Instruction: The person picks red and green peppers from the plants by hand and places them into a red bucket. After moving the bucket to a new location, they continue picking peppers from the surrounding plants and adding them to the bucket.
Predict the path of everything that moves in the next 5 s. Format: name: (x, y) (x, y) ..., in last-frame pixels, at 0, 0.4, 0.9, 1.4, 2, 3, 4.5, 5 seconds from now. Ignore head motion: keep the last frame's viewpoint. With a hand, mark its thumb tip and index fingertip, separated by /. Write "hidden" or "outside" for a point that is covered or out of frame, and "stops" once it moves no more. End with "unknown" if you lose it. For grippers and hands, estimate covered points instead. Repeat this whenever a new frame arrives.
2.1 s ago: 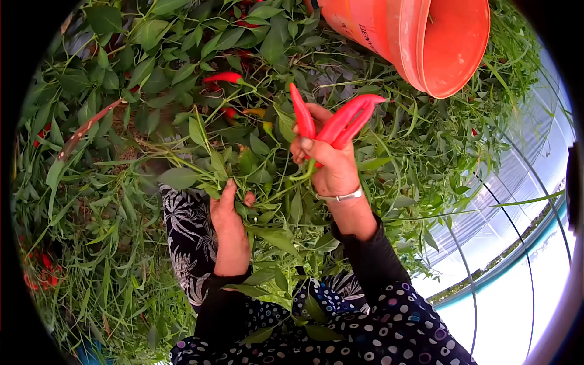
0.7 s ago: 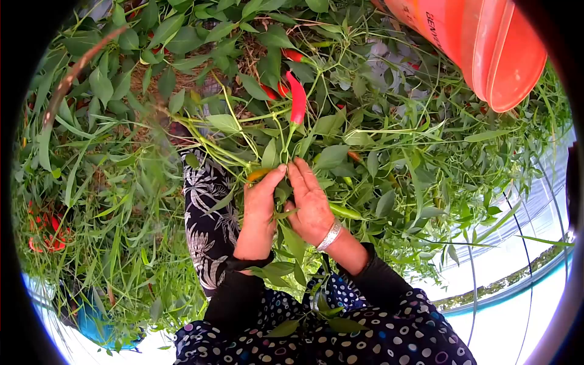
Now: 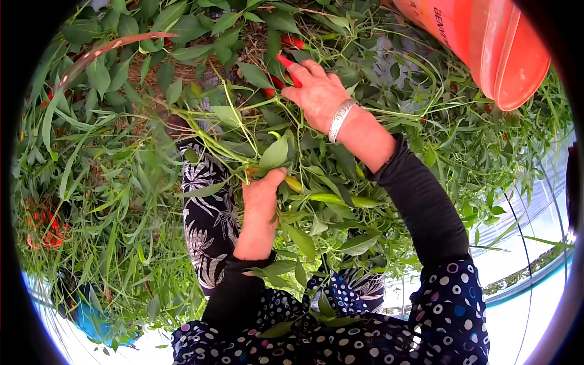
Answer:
red chili pepper: (290, 68) (358, 171) hidden hidden (302, 154) (546, 104) hidden hidden
bunch of red chili peppers: (274, 86) (274, 86) (274, 86) (274, 86) (274, 86) (274, 86) (321, 52) (410, 51)
leafy pepper plant branch: (255, 162) (253, 162) (248, 165) (242, 152) (248, 157) (253, 155) (249, 159) (251, 160)
left hand: (284, 170)/(277, 158) (287, 165)/(279, 158) (286, 169)/(278, 157) (265, 157)/(237, 153) (274, 172)/(270, 146) (247, 158)/(260, 148) (273, 182)/(273, 178) (275, 179)/(274, 177)
right hand: (308, 104)/(293, 93) (311, 183)/(307, 176) (272, 44)/(293, 52) (303, 115)/(307, 114) (298, 169)/(300, 160) unknown

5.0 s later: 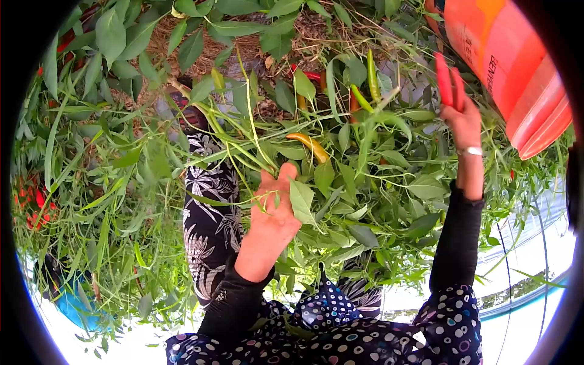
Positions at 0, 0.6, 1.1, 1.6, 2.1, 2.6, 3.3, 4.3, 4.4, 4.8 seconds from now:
bunch of red chili peppers: (450, 84) (371, 89) (346, 60) (338, 78) (324, 74) (386, 81) (475, 183) hidden hidden hidden
red chili pepper: hidden hidden hidden hidden hidden (342, 87) (342, 87) (306, 84) (304, 84) (298, 83)
left hand: (293, 192)/(292, 191) (296, 193)/(294, 177) (300, 196)/(299, 195) (298, 190)/(302, 181) (299, 189)/(305, 179) (299, 193)/(305, 180) (298, 176)/(294, 169) (307, 197)/(300, 172) stops
right hand: (444, 106)/(444, 94) (369, 104)/(376, 96) (339, 77)/(336, 78) (334, 82)/(336, 84) (328, 88)/(329, 81) (376, 96)/(378, 87) (464, 206)/(478, 160) (340, 109)/(327, 93) (316, 95)/(311, 86) (311, 98)/(311, 85)

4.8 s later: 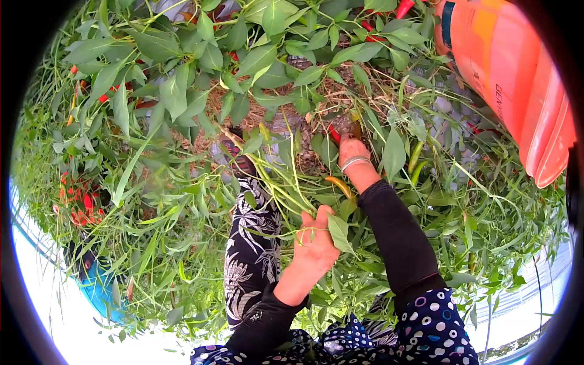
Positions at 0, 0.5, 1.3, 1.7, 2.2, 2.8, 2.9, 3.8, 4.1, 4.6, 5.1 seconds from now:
red chili pepper: (335, 135) (385, 126) outside (240, 130) (165, 105) (122, 311) (169, 320) (349, 149) (215, 137) (193, 130) (351, 192)
leafy pepper plant branch: (306, 209) (308, 208) (261, 165) hidden hidden hidden hidden hidden hidden hidden hidden
leafy branch with green peppers: hidden hidden (161, 38) (161, 38) (125, 88) (84, 150) (106, 159) (97, 161) (90, 172) (92, 172) (99, 161)
left hand: (335, 234)/(330, 219) (335, 234)/(331, 215) (300, 221)/(280, 177) (169, 175)/(192, 150) (133, 188)/(159, 170) (116, 197)/(138, 166) (115, 199)/(137, 169) (108, 208)/(122, 190) (104, 210)/(108, 190) (103, 213)/(109, 189) (116, 215)/(130, 193)
right hand: (346, 149)/(346, 137) (369, 145)/(369, 141) (281, 6)/outside (264, 123)/(236, 87) (177, 107)/(172, 80) (104, 264)/(72, 217) (118, 244)/(98, 200) (266, 179)/(276, 161) (211, 149)/(205, 129) (185, 132)/(183, 136) (296, 228)/(303, 158)

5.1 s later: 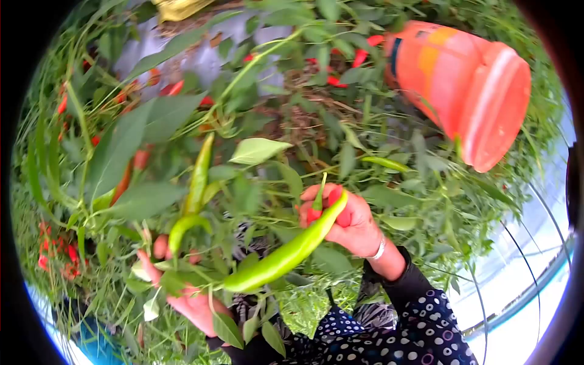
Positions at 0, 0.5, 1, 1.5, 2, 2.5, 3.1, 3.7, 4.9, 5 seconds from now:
red chili pepper: (336, 206) (537, 143) hidden hidden hidden hidden hidden hidden hidden hidden
bunch of red chili peppers: hidden hidden hidden hidden hidden hidden (239, 179) hidden (200, 202) (215, 206)
leafy branch with green peppers: (109, 210) (114, 197) (122, 208) (114, 219) (118, 232) (118, 227) (118, 222) (124, 234) (123, 216) (126, 221)
left hand: (139, 260)/(147, 238) (141, 252)/(148, 232) (144, 243)/(148, 233) (128, 254)/(135, 242) (133, 255)/(139, 242) (134, 254)/(141, 242) (138, 257)/(145, 247) (140, 251)/(146, 243) (146, 250)/(154, 240) (147, 245)/(155, 234)
right hand: (311, 235)/(305, 190) (542, 164)/(560, 145) (268, 131)/(263, 125) (389, 130)/(378, 119) (194, 110)/(185, 107) (203, 119)/(195, 114) (234, 161)/(234, 113) (162, 124)/(148, 116) (156, 163)/(161, 168) (161, 184)/(151, 168)

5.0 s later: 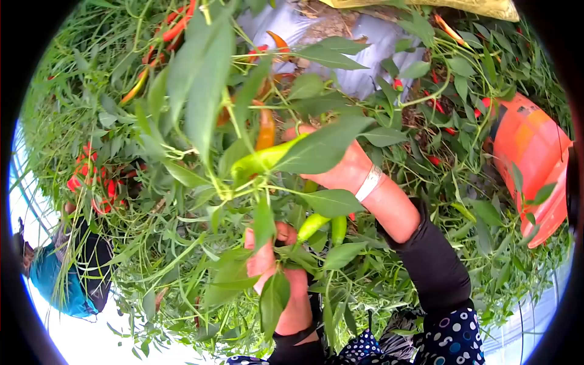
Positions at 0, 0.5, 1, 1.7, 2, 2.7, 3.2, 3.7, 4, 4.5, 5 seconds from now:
bunch of red chili peppers: (350, 212) (396, 192) (437, 172) (414, 142) (398, 171) hidden hidden hidden hidden hidden hidden
bunch of red chili peppers: hidden hidden hidden hidden hidden hidden hidden (421, 168) (447, 216) (462, 227) (440, 200)
leafy branch with green peppers: (239, 192) (253, 180) (253, 176) (255, 171) (253, 168) (261, 157) (257, 173) (250, 167) (309, 166) (271, 148) (262, 154)
long leafy pepper stem: (422, 99) (422, 99) (422, 99) (422, 99) (422, 99) (422, 99) (422, 99) (413, 109) (424, 126) (415, 95) (415, 95)
left hand: (254, 227)/(263, 217) (273, 227)/(285, 217) (278, 226)/(289, 218) (274, 229)/(287, 227) (273, 230)/(292, 233) (287, 229)/(300, 227) (275, 223)/(289, 225) (277, 229)/(285, 217) (372, 232)/(322, 191) (325, 234)/(311, 216) (299, 231)/(299, 225)
right hand: (292, 167)/(286, 145) (322, 194)/(312, 175) (454, 127)/(447, 123) (405, 106)/(411, 96) (413, 153)/(419, 145) unknown

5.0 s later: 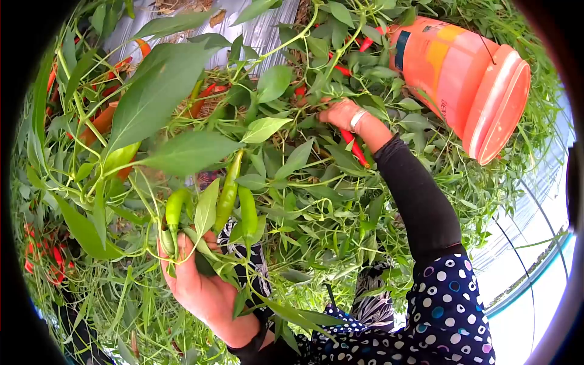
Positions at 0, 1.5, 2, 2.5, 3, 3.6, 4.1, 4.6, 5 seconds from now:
bunch of red chili peppers: (354, 147) hidden hidden (375, 65) (382, 128) (390, 143) (398, 160) (507, 151) hidden
leafy branch with green peppers: (114, 173) (135, 128) stops
long leafy pepper stem: (278, 49) (314, 96) (268, 70) (276, 80) (285, 77) (281, 78) (283, 83) (289, 78) (287, 85)
left hand: (172, 238)/(177, 230) (298, 199)/(295, 194) (231, 194)/(238, 197) (235, 194)/(243, 200) (250, 191)/(251, 187) (256, 190)/(257, 187) (256, 192)/(260, 186) (263, 191)/(267, 191) (251, 193)/(253, 187)
right hand: (323, 119)/(313, 114) (316, 212)/(300, 183) (353, 274)/(344, 264) (374, 31)/(381, 36) (382, 106)/(378, 101) (345, 85)/(348, 76) (406, 166)/(410, 147) (536, 142)/(545, 139) (381, 64)/(376, 58)

